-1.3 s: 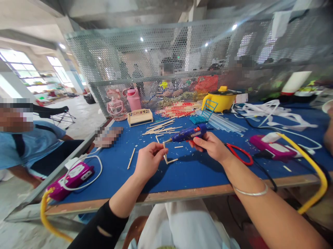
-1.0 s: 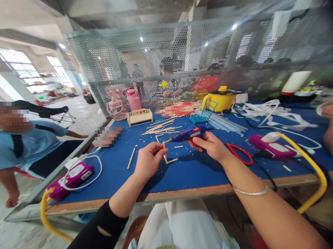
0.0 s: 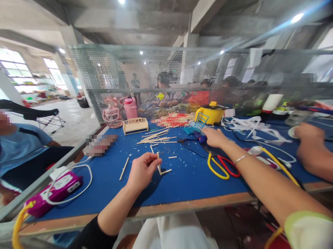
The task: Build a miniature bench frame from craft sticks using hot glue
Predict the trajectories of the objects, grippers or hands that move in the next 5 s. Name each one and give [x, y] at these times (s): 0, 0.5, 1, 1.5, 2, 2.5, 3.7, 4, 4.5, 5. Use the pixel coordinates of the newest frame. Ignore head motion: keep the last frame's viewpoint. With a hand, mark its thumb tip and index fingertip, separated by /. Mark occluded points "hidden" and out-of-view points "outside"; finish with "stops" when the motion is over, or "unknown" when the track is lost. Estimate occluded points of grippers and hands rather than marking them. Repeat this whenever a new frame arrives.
short craft stick piece: [173, 157] [168, 155] [163, 152] stops
right hand: [208, 137]/[199, 130] [171, 155]/[171, 157] [165, 152]/[164, 154] stops

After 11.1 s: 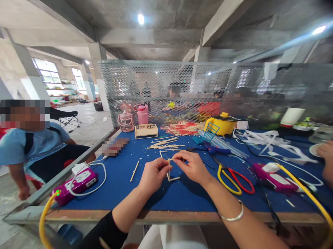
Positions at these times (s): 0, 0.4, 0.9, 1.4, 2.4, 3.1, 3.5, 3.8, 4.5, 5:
right hand: [175, 160]/[173, 162] [175, 160]/[173, 161] [175, 160]/[173, 162] [175, 160]/[172, 162] [175, 160]/[173, 161] [176, 163]/[174, 157] [175, 159]/[173, 161] [174, 160]/[172, 161] [201, 140]/[197, 136] [214, 150]/[210, 144]

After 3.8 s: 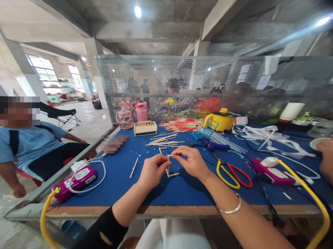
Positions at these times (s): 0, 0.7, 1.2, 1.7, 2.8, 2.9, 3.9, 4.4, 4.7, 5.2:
blue hot glue gun: [210, 145] [206, 144] [205, 143] [197, 145] [193, 146] [192, 146] [204, 139] [209, 144] stops
right hand: [173, 156]/[171, 157] [200, 136]/[196, 132] [213, 145]/[210, 140] [201, 153]/[197, 153] [197, 152]/[195, 158] [196, 152]/[195, 159] [205, 146]/[201, 137] [191, 150]/[190, 140] [169, 164]/[169, 162] [168, 162]/[168, 163]

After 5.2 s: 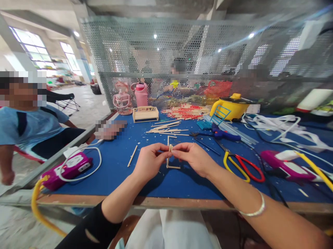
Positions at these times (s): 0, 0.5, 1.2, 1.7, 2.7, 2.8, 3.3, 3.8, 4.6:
right hand: [170, 152]/[170, 153] [177, 147]/[176, 151] [177, 146]/[177, 149] [176, 147]/[177, 149] [176, 146]/[174, 148] stops

